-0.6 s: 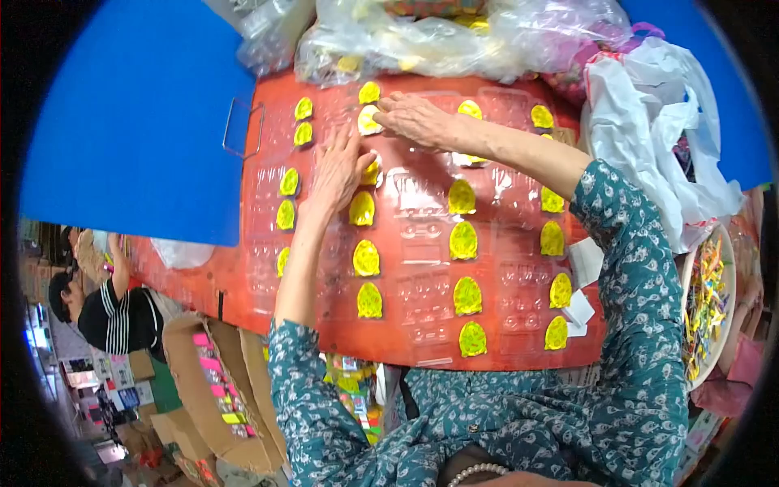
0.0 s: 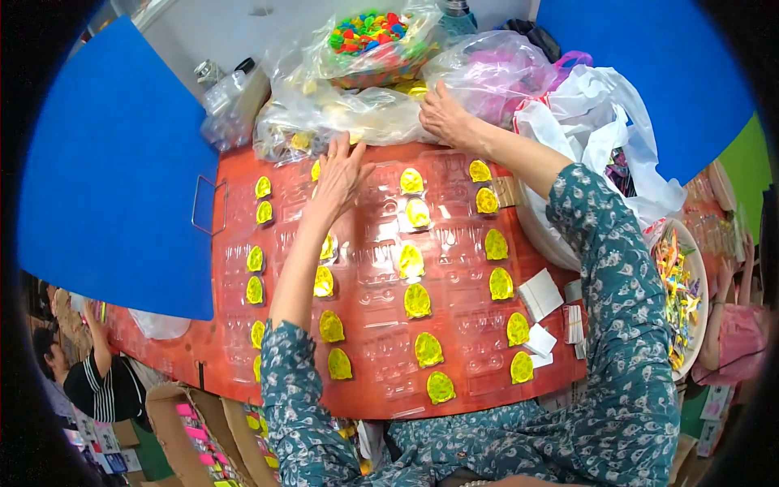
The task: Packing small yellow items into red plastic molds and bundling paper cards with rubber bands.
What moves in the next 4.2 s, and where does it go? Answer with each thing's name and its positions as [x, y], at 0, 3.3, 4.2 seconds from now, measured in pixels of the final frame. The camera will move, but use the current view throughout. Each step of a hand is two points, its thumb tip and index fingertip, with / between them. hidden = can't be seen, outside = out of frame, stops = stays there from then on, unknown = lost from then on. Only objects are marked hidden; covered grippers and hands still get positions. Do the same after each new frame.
stack of printed paper cards: [540, 340] [540, 340] [554, 316]
left hand: [372, 166]/[361, 144] [424, 368]/[429, 352] [517, 377]/[524, 367]
right hand: [437, 128]/[431, 114] [618, 310]/[612, 298] [560, 330]/[567, 317]

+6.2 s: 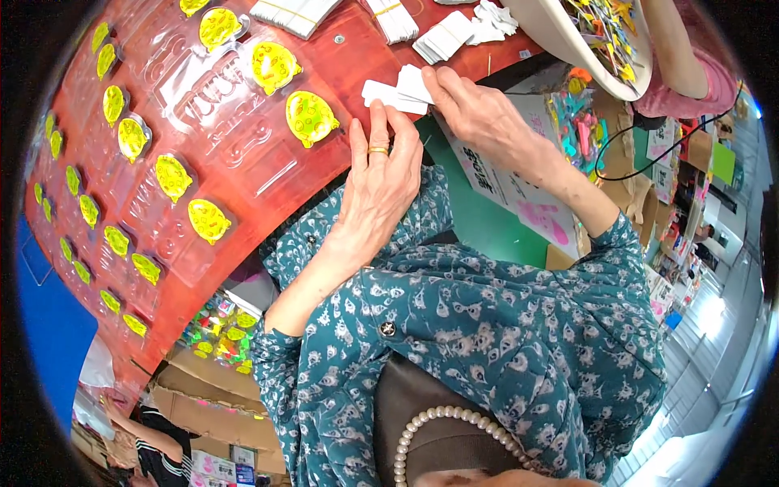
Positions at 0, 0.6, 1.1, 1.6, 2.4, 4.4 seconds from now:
stack of printed paper cards: [415, 83] [458, 82] [289, 132] [247, 165] [274, 215] [237, 200]
left hand: [399, 154]/[395, 124] [416, 142]/[391, 91] [232, 174]/[243, 132] [209, 204]/[229, 154] [252, 234]/[243, 205] [208, 227]/[202, 198]
right hand: [451, 106]/[432, 72] [467, 102]/[452, 84] [311, 164]/[280, 115] [295, 199]/[262, 180] [294, 137]/[290, 131] [194, 46]/[181, 41]

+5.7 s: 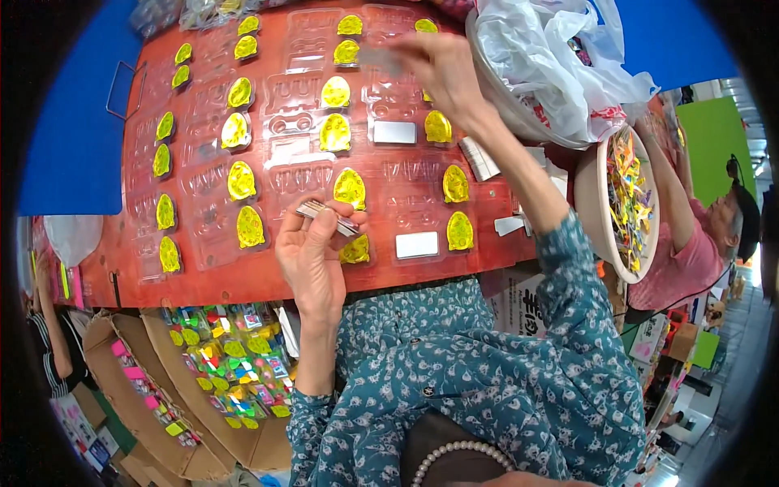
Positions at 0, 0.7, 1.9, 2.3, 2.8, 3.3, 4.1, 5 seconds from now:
stack of printed paper cards: [329, 218] [332, 224] [283, 218] [266, 215] [273, 203] [275, 208] [271, 212] [247, 203]
white-backed paper card: hidden hidden hidden hidden [279, 191] [315, 44] [314, 54] [295, 62]
left hand: [326, 213]/[323, 197] [324, 219]/[325, 204] [288, 215]/[273, 198] [272, 209]/[253, 194] [268, 201]/[254, 190] [268, 201]/[270, 191] [264, 204]/[267, 192] [239, 200]/[245, 181]
right hand: [399, 64]/[392, 55] [400, 50]/[393, 40] [318, 224]/[300, 210] [300, 216]/[295, 206] [297, 187]/[292, 179] [324, 35]/[314, 31] [327, 42]/[316, 38] [260, 182]/[260, 168]

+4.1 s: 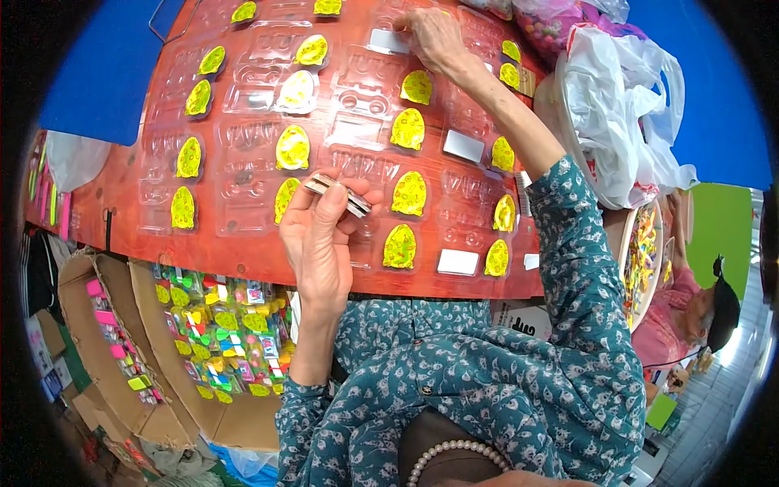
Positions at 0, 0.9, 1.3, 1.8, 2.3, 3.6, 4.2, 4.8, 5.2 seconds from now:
stack of printed paper cards: [338, 195] [318, 179] [324, 196] [315, 205] [314, 210] [276, 239] [300, 284] [291, 280] [267, 275]
white-backed paper card: hidden hidden [327, 180] [355, 131] [355, 123] hidden hidden [353, 125] [353, 125]
white-backed paper card: hidden hidden hidden hidden hidden [325, 214] [341, 248] hidden hidden
left hand: [335, 185]/[335, 172] [311, 174]/[318, 154] [323, 193]/[307, 172] [306, 198]/[312, 183] [306, 202]/[313, 182] [269, 230]/[273, 219] [295, 278]/[292, 263] [294, 280]/[278, 255] [275, 272]/[254, 253]
right hand: [409, 33]/[398, 25] [345, 162]/[341, 145] [353, 194]/[349, 186] [368, 139]/[367, 133] [374, 116]/[360, 105] [352, 202]/[347, 197] [357, 236]/[357, 226] [325, 291]/[318, 279] [302, 281]/[298, 270]

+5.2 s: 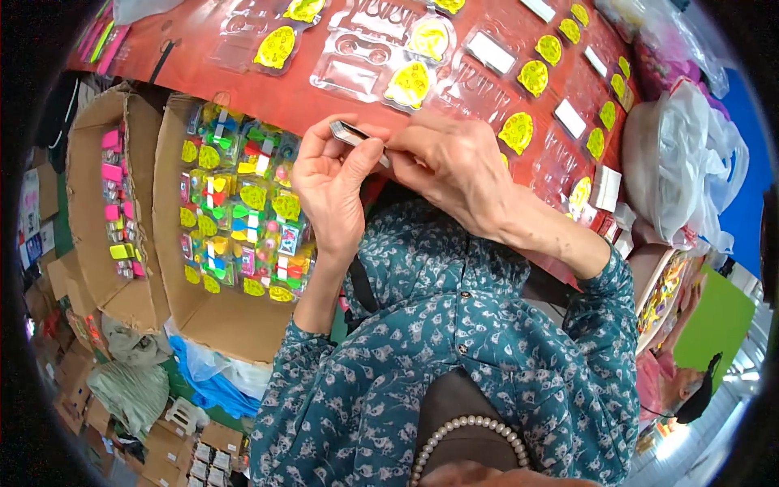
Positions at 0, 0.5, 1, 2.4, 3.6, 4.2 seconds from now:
stack of printed paper cards: [359, 141] [346, 139] [325, 124] [334, 106] [326, 76] [339, 68]
white-backed paper card: hidden hidden [354, 70] [343, 81] stops
white-backed paper card: hidden hidden hidden [394, 4] outside outside
left hand: [372, 141]/[352, 115] [354, 135]/[337, 114] [322, 113]/[322, 106] [335, 94]/[330, 80] [322, 68]/[323, 53] [335, 54]/[340, 46]
right hand: [399, 162]/[398, 150] [382, 147]/[379, 136] [372, 64]/[379, 61] [421, 4]/[414, 0] [356, 82]/[348, 73] [394, 39]/[389, 41]

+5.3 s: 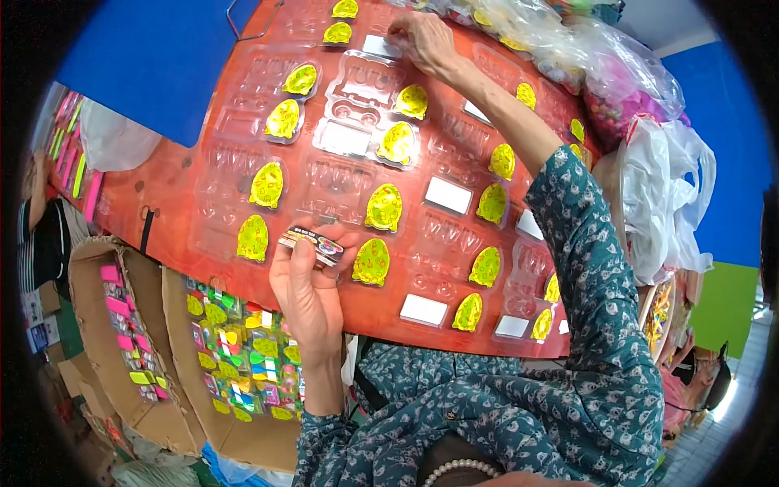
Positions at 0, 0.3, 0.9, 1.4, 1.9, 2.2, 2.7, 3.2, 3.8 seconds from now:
stack of printed paper cards: [312, 246] [312, 253] [291, 243] [269, 243] [235, 256] [233, 261] [217, 275] [226, 266] [234, 259]
white-backed paper card: hidden hidden hidden hidden [315, 5] [280, 41] [316, 8] [295, 35] [298, 37]
left hand: [299, 239]/[309, 219] [299, 248]/[309, 225] [292, 238]/[290, 218] [271, 237]/[262, 220] [223, 251]/[229, 231] [218, 257]/[225, 239] [202, 272]/[209, 253] [210, 263]/[218, 246] [216, 256]/[226, 237]
right hand: [392, 38]/[391, 33] [388, 48]/[389, 41] [327, 250]/[311, 238] [301, 243]/[304, 235] [330, 6]/[329, 4] [297, 33]/[298, 28] outside [309, 28]/[304, 23] [309, 31]/[312, 26]

